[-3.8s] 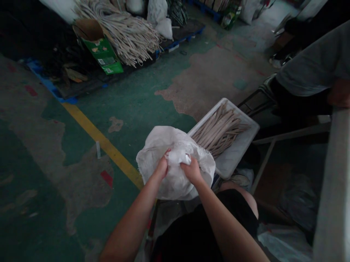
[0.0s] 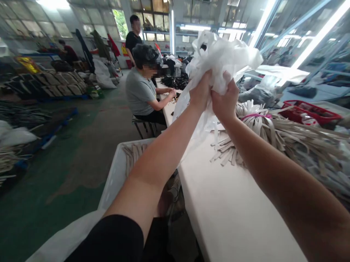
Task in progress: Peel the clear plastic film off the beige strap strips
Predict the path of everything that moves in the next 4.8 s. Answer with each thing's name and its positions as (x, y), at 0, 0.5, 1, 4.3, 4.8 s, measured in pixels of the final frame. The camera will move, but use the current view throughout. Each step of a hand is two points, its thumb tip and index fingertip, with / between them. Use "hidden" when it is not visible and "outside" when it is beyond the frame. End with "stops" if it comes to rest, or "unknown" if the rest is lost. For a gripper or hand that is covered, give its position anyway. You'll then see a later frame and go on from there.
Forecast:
bunch of clear plastic sleeves: (219, 69) (211, 123) (206, 132) stops
right hand: (213, 87)/(216, 76) (213, 124)/(212, 119) (223, 124)/(229, 116) unknown

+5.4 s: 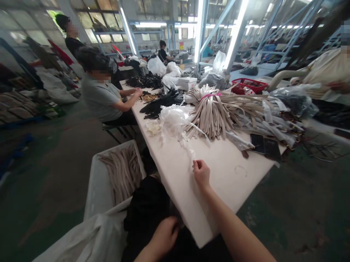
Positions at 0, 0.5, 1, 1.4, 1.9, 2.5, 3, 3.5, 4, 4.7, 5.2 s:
clear plastic sleeve: (190, 151) (198, 145) (192, 142) (187, 137) (187, 139) (186, 138) (184, 126) (185, 125) (187, 138) (174, 137) (173, 136)
beige strap strip: hidden hidden hidden hidden hidden hidden hidden hidden hidden (192, 121) (194, 136)
left hand: (179, 228)/(182, 225) (198, 156)/(198, 160) (199, 142)/(196, 143) (192, 140)/(190, 142) (192, 140)/(192, 141) (185, 136)/(184, 138) (177, 109)/(177, 111) unknown
right hand: (195, 161)/(194, 164) (197, 158)/(196, 159) (194, 153)/(196, 156) (189, 145)/(189, 150) (190, 146)/(189, 150) (198, 146)/(199, 150) (200, 147)/(201, 151) (207, 144)/(207, 149) (202, 142)/(200, 145) (191, 130)/(189, 131) (198, 144)/(197, 147)

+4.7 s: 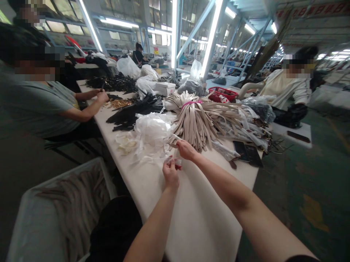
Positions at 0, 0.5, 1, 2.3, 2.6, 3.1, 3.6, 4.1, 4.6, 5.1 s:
clear plastic sleeve: (156, 158) (156, 157) (167, 157) (166, 157) (166, 158) (166, 157) (169, 156) (168, 157) (168, 162) (166, 159)
beige strap strip: (178, 135) (182, 154) (184, 154) (185, 155) (185, 155) (186, 155) (186, 157) (191, 167) (195, 179) (201, 185)
left hand: (173, 159)/(172, 156) (177, 157)/(177, 158) (189, 162)/(189, 162) (183, 159)/(183, 161) (184, 159)/(184, 162) (183, 159)/(184, 162) (189, 162)/(189, 165) (187, 165)/(187, 170) (188, 174)/(188, 178) (188, 178)/(188, 183)
right hand: (177, 146)/(176, 148) (188, 165)/(187, 168) (190, 163)/(189, 168) (193, 164)/(190, 169) (192, 165)/(190, 169) (193, 164)/(190, 169) (191, 165)/(190, 171) (192, 173)/(191, 179) (196, 189)/(194, 187) (194, 187)/(195, 196)

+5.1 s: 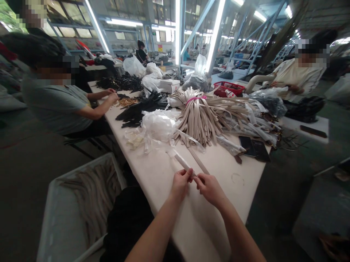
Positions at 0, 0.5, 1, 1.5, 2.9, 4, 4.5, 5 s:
clear plastic sleeve: (171, 152) (168, 158) (166, 155) (167, 160) (173, 161) (176, 158) (171, 154) (161, 154)
beige strap strip: (203, 176) (209, 179) (204, 180) (206, 182) (201, 181) (199, 178) (194, 176) (190, 176)
left hand: (191, 169)/(192, 174) (192, 169)/(193, 174) (198, 173)/(199, 180) (200, 175)/(202, 183) (201, 175)/(203, 184) (186, 165)/(187, 169) (163, 142)/(166, 141) unknown
right hand: (197, 178)/(198, 186) (201, 179)/(203, 187) (204, 178)/(205, 188) (205, 181)/(206, 190) (205, 181)/(205, 190) (201, 177)/(201, 179) (197, 178)/(200, 186) (196, 178)/(198, 185)

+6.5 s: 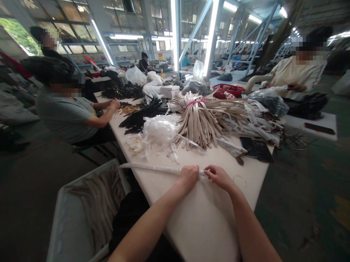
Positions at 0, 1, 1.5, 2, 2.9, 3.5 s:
clear plastic sleeve: (168, 170) (181, 175) stops
clear plastic sleeve: hidden (186, 147) (185, 149) (182, 138) (183, 147) (186, 149)
left hand: (196, 172)/(197, 172) (182, 161)/(183, 158) (191, 149)/(192, 152) (165, 126)/(168, 127) (141, 147)/(140, 145) (145, 146)/(143, 144)
right hand: (204, 172)/(204, 174) (201, 153)/(201, 152) (196, 169)/(196, 170) (220, 156)/(219, 156) (223, 150)/(223, 150) (228, 148)/(226, 151)

